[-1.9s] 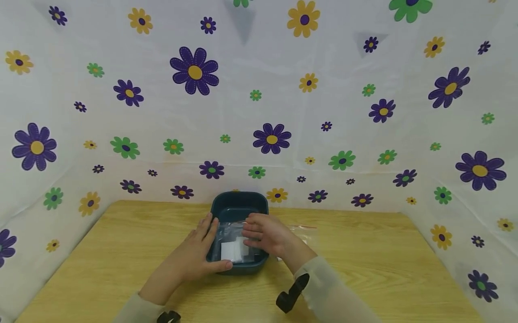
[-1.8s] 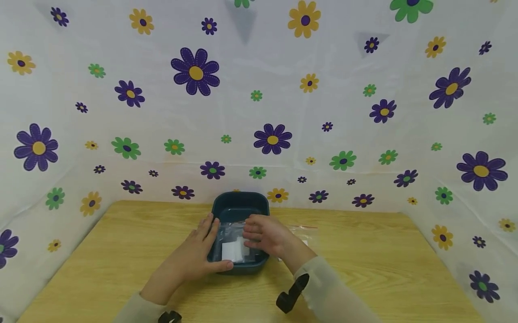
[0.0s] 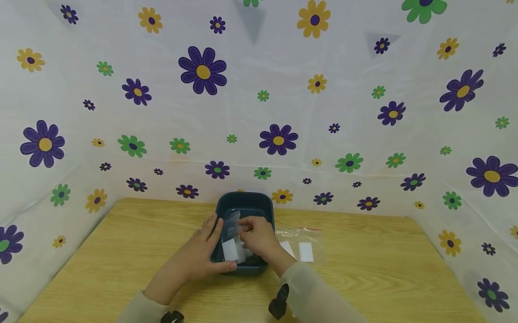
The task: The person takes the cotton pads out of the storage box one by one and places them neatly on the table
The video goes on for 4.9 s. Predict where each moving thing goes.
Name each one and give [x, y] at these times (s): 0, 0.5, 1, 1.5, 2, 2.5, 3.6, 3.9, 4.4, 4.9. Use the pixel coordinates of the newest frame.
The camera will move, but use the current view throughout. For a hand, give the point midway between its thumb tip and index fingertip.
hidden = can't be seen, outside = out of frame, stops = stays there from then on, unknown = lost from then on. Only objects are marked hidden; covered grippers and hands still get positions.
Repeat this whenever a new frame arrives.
clear zip bag with white cotton pad: [236, 235] [241, 234] [257, 234] [279, 233] [299, 225] [313, 224] [331, 228] [333, 228] [337, 231] [341, 235]
right hand: [232, 224] [238, 218] [255, 218] [276, 217] [295, 211] [310, 210] [324, 213] [327, 214] [330, 216] [333, 219]

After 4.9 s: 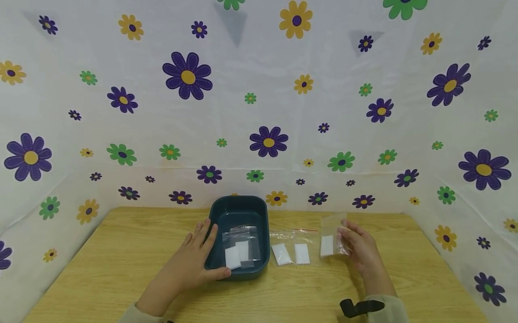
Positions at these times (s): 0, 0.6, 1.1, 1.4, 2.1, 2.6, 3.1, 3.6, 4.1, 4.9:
right hand: [328, 219] [331, 226] [336, 231] [338, 229] [335, 224] [311, 217] [287, 216] [272, 216] [263, 217] [253, 216]

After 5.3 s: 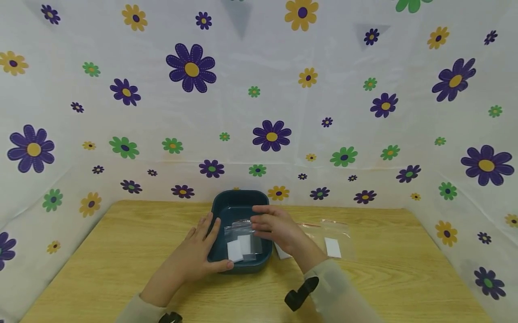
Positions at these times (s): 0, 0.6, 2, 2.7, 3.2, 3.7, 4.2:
clear zip bag with white cotton pad: [241, 243] [241, 243] [231, 242] [232, 234] [240, 227] [249, 225] [258, 227]
right hand: [246, 209] [243, 208] [233, 219] [229, 224] [237, 219] [246, 218] [257, 220]

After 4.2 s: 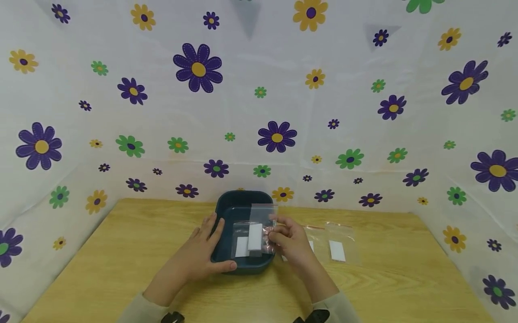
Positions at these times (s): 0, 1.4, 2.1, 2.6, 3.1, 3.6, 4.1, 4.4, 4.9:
clear zip bag with white cotton pad: [262, 228] [289, 220] [301, 217] [308, 216] [311, 216] [319, 215] [329, 214] [336, 215] [347, 216]
right hand: [260, 221] [284, 214] [295, 211] [302, 209] [305, 209] [313, 209] [321, 208] [327, 208] [337, 208]

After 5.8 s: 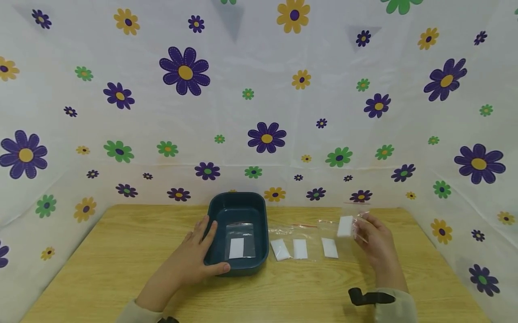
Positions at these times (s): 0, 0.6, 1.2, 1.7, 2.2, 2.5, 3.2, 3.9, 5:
clear zip bag with white cotton pad: [354, 222] [363, 228] [369, 235] [366, 239] stops
right hand: [344, 212] [354, 219] [359, 225] [358, 228] [362, 230] [363, 231] [333, 213] [281, 213] [250, 209]

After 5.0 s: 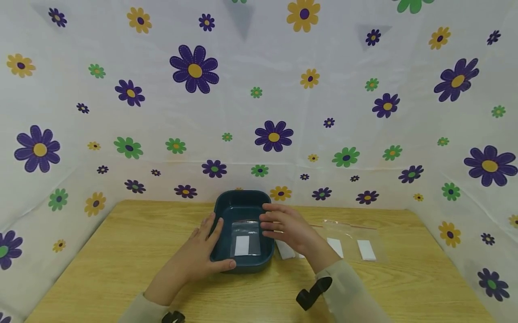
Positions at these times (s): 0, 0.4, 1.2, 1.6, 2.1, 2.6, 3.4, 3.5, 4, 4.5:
clear zip bag with white cotton pad: [245, 238] [245, 238] [245, 238] [231, 243] [230, 240] [236, 235] [256, 226] [261, 225] [275, 225] [296, 223]
right hand: [256, 207] [246, 208] [237, 213] [232, 216] [229, 223] [230, 223] [250, 213] [253, 213] [268, 214] [288, 212]

